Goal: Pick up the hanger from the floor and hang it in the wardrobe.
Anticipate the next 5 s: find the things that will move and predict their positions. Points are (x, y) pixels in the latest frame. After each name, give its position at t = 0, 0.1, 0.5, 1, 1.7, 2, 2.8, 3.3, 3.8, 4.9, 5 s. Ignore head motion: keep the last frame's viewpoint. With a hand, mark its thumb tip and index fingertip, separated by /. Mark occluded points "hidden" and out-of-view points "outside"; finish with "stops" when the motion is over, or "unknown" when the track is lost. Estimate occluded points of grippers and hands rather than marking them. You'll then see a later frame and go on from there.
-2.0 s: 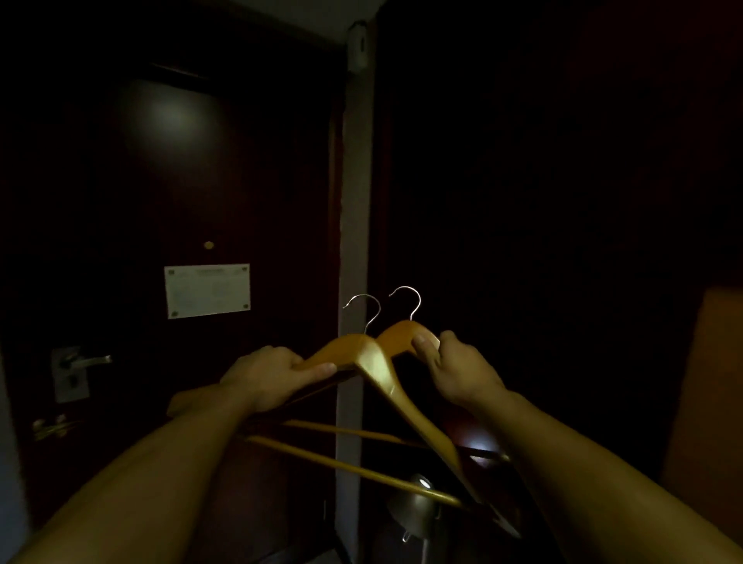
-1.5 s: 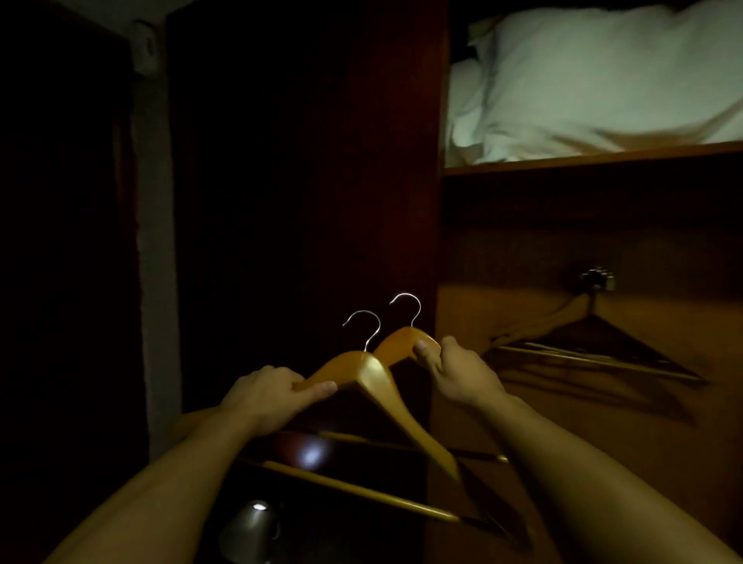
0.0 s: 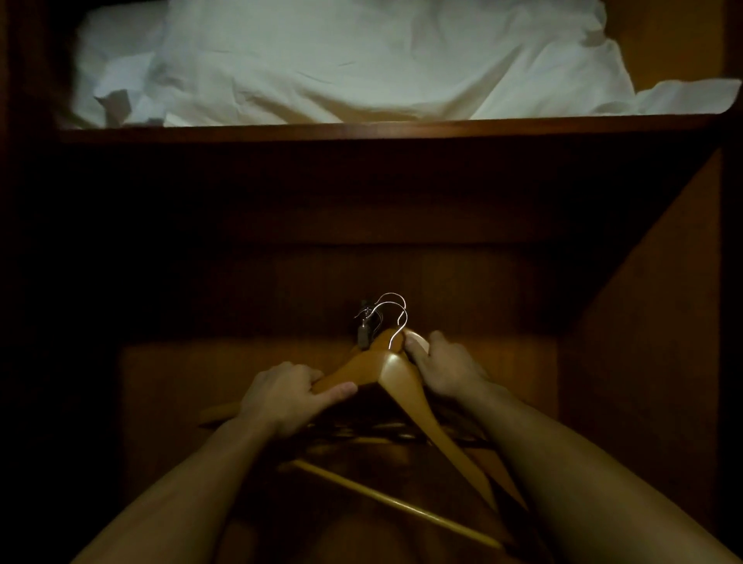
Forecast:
light wooden hanger: (377, 395) (381, 392) (379, 382) (391, 381) (368, 377) (369, 387) (364, 387) (394, 409) (394, 409) hidden hidden
orange-brown wooden hanger: (395, 351) (393, 347) (386, 355) (379, 364) hidden hidden hidden (399, 405) hidden hidden hidden
left hand: (353, 383)/(319, 402) (358, 383)/(323, 402) (357, 379)/(325, 399) (370, 375)/(337, 396) (346, 374)/(317, 393) (346, 387)/(321, 402) (316, 417)/(288, 396) (203, 517)/(138, 477) unknown

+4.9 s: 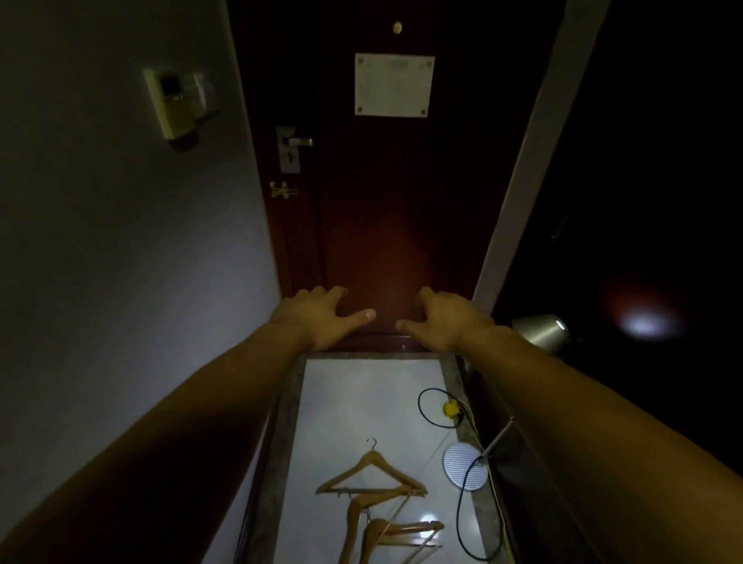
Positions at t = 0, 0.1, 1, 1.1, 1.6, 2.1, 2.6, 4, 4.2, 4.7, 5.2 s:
light wooden hanger: (371, 470) (371, 470) (371, 470) (371, 470) (371, 470) (371, 470) (371, 470) (349, 507) (348, 512) (351, 510) (351, 468)
light wooden hanger: (366, 511) (366, 511) (366, 511) (366, 511) (366, 511) (366, 511) (366, 511) (358, 505) (356, 507) (358, 507) (359, 467)
left hand: (375, 311)/(345, 288) (379, 313)/(348, 293) (372, 373)/(354, 370) (370, 382)/(354, 378) (362, 432)/(350, 432) (366, 482)/(354, 483) (358, 469)/(348, 468) (351, 511)/(342, 511) (351, 519)/(343, 517) (354, 514)/(343, 505) (344, 485)/(341, 480)
right hand: (394, 321)/(417, 302) (398, 324)/(416, 309) (387, 385)/(402, 379) (388, 394)/(403, 391) (388, 443)/(401, 445) (385, 476)/(396, 477) (394, 468)/(404, 461) (370, 491)/(367, 490) (370, 496)/(364, 491) (367, 508)/(357, 497) (365, 468)/(363, 464)

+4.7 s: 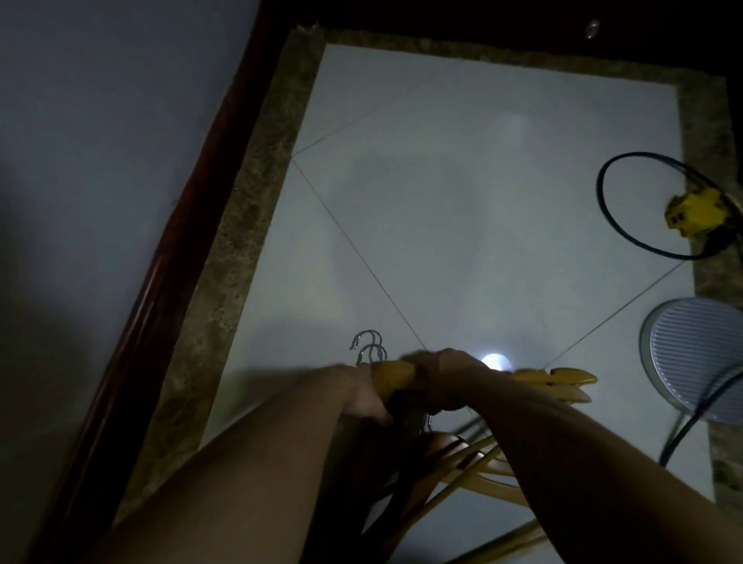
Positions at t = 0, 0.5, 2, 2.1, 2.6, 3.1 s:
light wooden hanger: (385, 384) (400, 300) hidden hidden hidden hidden
light wooden hanger: (404, 390) (422, 313) hidden hidden hidden hidden
left hand: (390, 420)/(367, 377) (374, 353)/(367, 338) unknown
right hand: (427, 407)/(404, 367) (440, 321)/(436, 309) unknown

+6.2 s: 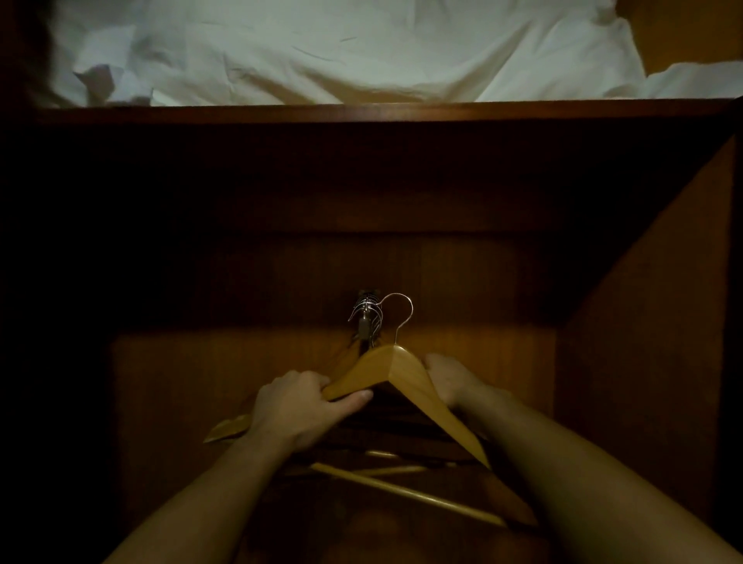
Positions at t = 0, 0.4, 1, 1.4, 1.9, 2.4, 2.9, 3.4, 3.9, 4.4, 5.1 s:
light wooden hanger: (385, 390) (377, 379) (347, 388) (340, 390) (337, 396) (306, 420) outside outside hidden hidden hidden
left hand: (368, 389)/(330, 408) (369, 376)/(332, 400) (344, 388)/(312, 391) (340, 391)/(304, 375) (331, 399)/(298, 374) (298, 425)/(267, 383) (165, 492)/(106, 441) outside unknown
right hand: (405, 367)/(407, 371) (406, 344)/(411, 370) (376, 380)/(389, 396) (368, 386)/(406, 408) (386, 386)/(421, 391) (359, 418)/(394, 419) (184, 486)/(227, 454) outside unknown

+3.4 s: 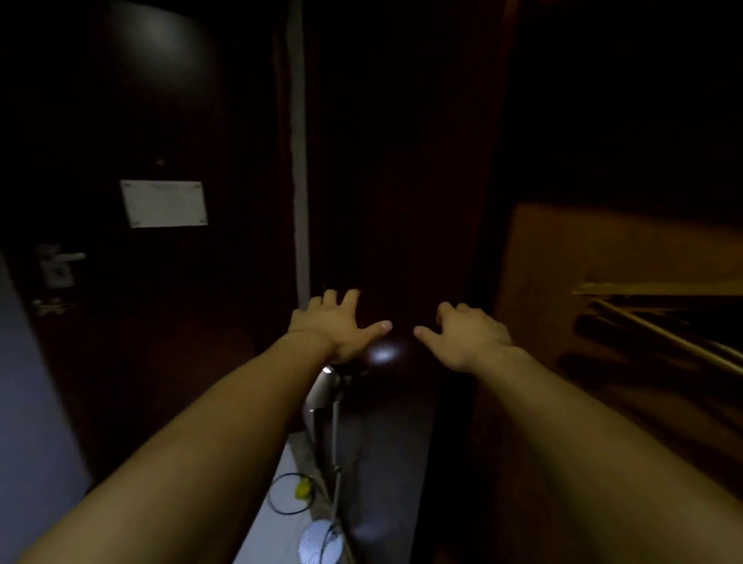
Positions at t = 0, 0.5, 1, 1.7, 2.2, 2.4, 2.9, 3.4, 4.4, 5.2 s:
left hand: (388, 322)/(353, 287) (154, 363)/(122, 332) (117, 443)/(91, 423) (153, 533)/(125, 539) outside outside outside outside outside outside
right hand: (416, 326)/(439, 316) (176, 364)/(216, 339) (128, 441)/(165, 420) (165, 545)/(187, 530) outside outside outside outside outside (217, 563)/(216, 557)

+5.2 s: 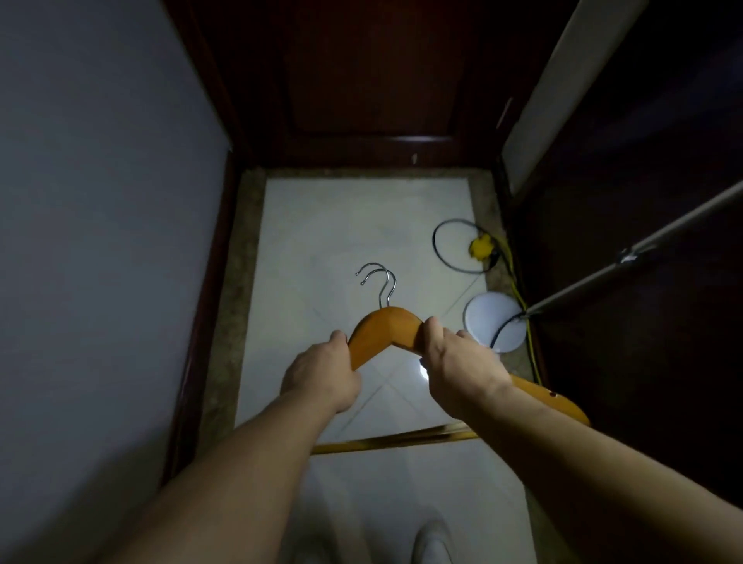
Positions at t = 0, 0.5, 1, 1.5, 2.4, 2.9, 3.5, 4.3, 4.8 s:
orange-brown wooden hanger: (390, 347) outside hidden hidden hidden hidden hidden hidden hidden
light wooden hanger: (387, 349) outside hidden hidden hidden hidden hidden hidden hidden
left hand: (352, 364)/(342, 348) (334, 40)/(307, 19) unknown
right hand: (426, 351)/(427, 342) outside unknown

